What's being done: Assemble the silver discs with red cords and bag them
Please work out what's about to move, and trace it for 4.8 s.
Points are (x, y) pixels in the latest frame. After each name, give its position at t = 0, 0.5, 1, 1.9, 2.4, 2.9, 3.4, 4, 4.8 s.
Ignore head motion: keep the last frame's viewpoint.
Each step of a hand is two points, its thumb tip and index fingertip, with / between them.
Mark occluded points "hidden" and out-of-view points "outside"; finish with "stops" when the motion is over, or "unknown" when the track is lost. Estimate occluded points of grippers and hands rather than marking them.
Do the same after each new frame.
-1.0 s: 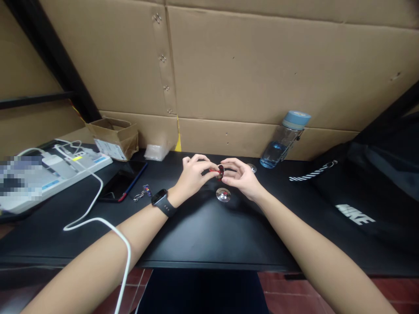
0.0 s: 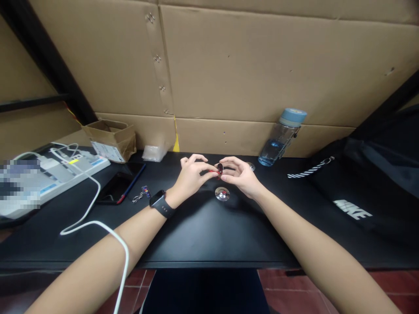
silver disc: (219, 169) (218, 171) (218, 170) (217, 174) (217, 177) (218, 175) (210, 174) (216, 175) (222, 181)
short red cord: (216, 173) (214, 170) (215, 173) (213, 172) (216, 175) (218, 178) (215, 175) (221, 176) (226, 180)
left hand: (217, 173)/(217, 173) (217, 171)/(216, 173) (217, 170)/(216, 173) (217, 173)/(215, 174) (218, 176)/(216, 179) (219, 176)/(217, 177) (223, 190)/(221, 168) (218, 183)/(218, 170) (207, 175)/(208, 174)
right hand: (223, 179)/(222, 163) (221, 180)/(221, 164) (218, 181)/(222, 172) (219, 177)/(214, 180) (219, 180)/(217, 184) (219, 178)/(220, 181) (220, 178)/(221, 181) (226, 175)/(227, 179) (227, 178)/(229, 181)

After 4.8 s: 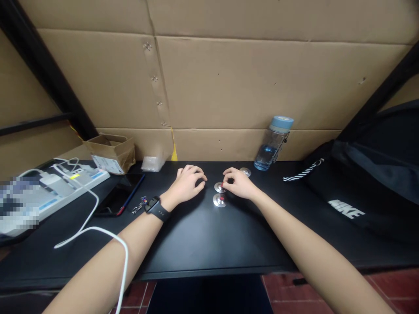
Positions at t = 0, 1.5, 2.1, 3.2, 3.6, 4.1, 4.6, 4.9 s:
small clear plastic bag: hidden (151, 160) (146, 146) (215, 170) (216, 171) (211, 170) stops
left hand: (204, 182)/(205, 181) (149, 158)/(146, 154) (140, 148)/(144, 142) (211, 184)/(222, 173) (214, 191)/(225, 174) (222, 194)/(224, 187) (224, 199)/(221, 200) (218, 193)/(215, 197)
right hand: (223, 184)/(225, 187) (223, 186)/(219, 180) (221, 185)/(218, 183) (221, 184)/(219, 186) (222, 184)/(219, 186) (226, 183)/(224, 186) (227, 185)/(227, 187) (227, 184)/(228, 187)

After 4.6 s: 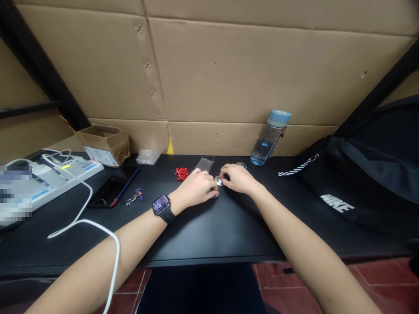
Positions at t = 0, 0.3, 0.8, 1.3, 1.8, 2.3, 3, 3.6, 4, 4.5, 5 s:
silver disc: (219, 181) (219, 181) (219, 179) (215, 171) (210, 168) (211, 170) (230, 161) (231, 175) (229, 179) (226, 179) (224, 180)
silver disc with red cord: (215, 192) (211, 191) (209, 189) (207, 168) (207, 168) (209, 170) (226, 160) (227, 176) (227, 179) (223, 180) (222, 180)
small clear plastic bag: (205, 164) (205, 164) (205, 164) (205, 164) (205, 164) (205, 164) (209, 166) (212, 171) stops
left hand: (219, 192)/(216, 193) (212, 186)/(210, 190) (210, 185)/(206, 186) (203, 165)/(202, 168) (206, 166)/(207, 168) (207, 168)/(207, 171) (214, 183)/(217, 172) (219, 191)/(224, 184) stops
right hand: (223, 179)/(222, 180) (223, 178)/(223, 180) (223, 176)/(222, 179) (219, 170)/(219, 172) (213, 166)/(214, 168) (213, 170)/(211, 161) (226, 168)/(224, 155) (230, 183)/(227, 176) (229, 185)/(229, 181) (230, 184)/(223, 181) (228, 184)/(222, 181)

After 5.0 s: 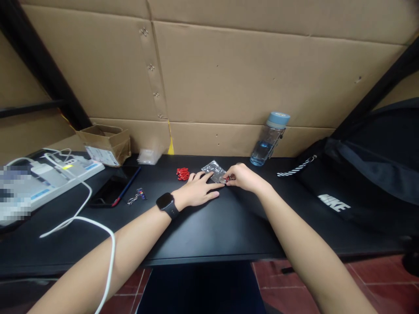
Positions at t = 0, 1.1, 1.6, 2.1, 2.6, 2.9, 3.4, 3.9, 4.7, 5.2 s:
small clear plastic bag: (213, 171) (212, 171) (214, 175) (217, 175) (215, 175) (215, 179) (217, 182) (216, 180) (218, 179) (212, 166)
left hand: (219, 193)/(224, 185) (218, 193)/(223, 185) (214, 190)/(218, 187) (210, 179)/(212, 175) (207, 179)/(205, 184) (206, 180)/(203, 186) (206, 186)/(214, 180) (211, 185)/(215, 178) (211, 182)/(218, 177) (217, 180)/(217, 172)
right hand: (229, 184)/(223, 181) (219, 175)/(222, 171) (216, 176)/(219, 170) (223, 176)/(222, 174) (222, 176)/(224, 183) (221, 179)/(224, 181) (225, 183)/(213, 181) (220, 185)/(214, 180) (223, 179)/(221, 174) (227, 174)/(226, 172)

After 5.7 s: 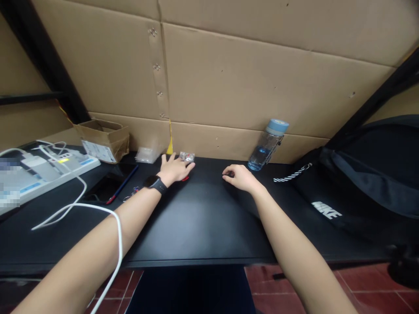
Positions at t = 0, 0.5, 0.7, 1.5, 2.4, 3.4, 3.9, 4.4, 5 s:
silver disc: hidden (238, 170) (238, 171) (238, 171) (215, 173) (212, 172) stops
left hand: (196, 164)/(192, 166) (186, 162)/(183, 162) (183, 161)/(181, 156) (184, 181)/(184, 177) (201, 173)/(202, 173) (209, 173)/(209, 173) stops
right hand: (225, 177)/(224, 176) (241, 171)/(236, 168) (240, 176)/(236, 168) (242, 176)/(236, 170) (219, 182)/(214, 165) (215, 180)/(212, 165) (215, 180)/(212, 164) (213, 179)/(211, 164) (214, 172)/(211, 175)

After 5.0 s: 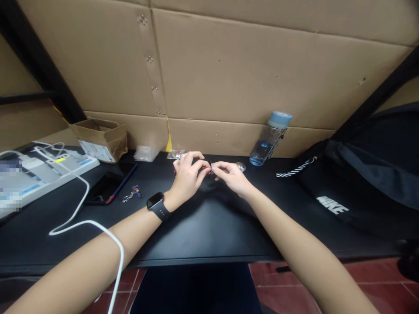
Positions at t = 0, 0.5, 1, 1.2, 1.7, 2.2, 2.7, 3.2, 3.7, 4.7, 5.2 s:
silver disc: (211, 169) (213, 173) (218, 177) (218, 178) (219, 181) (220, 185) stops
short red cord: (209, 169) (217, 174) (222, 179) (221, 179) (223, 179) (222, 181) (220, 180) stops
silver disc: (241, 167) hidden hidden hidden hidden hidden hidden (240, 167) (239, 166) (233, 161) (217, 166)
left hand: (207, 168)/(207, 169) (204, 165)/(205, 166) (207, 171)/(208, 172) (207, 172)/(208, 173) (208, 173)/(209, 174) (217, 191)/(223, 188) (216, 198)/(224, 186) (183, 174)/(182, 174) (182, 176)/(181, 177) (188, 174)/(185, 177) (205, 170)/(205, 166)
right hand: (213, 168)/(210, 172) (219, 174)/(220, 177) (222, 177)/(225, 180) (223, 177)/(225, 181) (224, 176)/(225, 180) (222, 177)/(222, 181) (222, 176)/(224, 180) (236, 171)/(235, 163) (240, 169)/(237, 167) (232, 167)/(231, 156) (218, 173)/(218, 158)

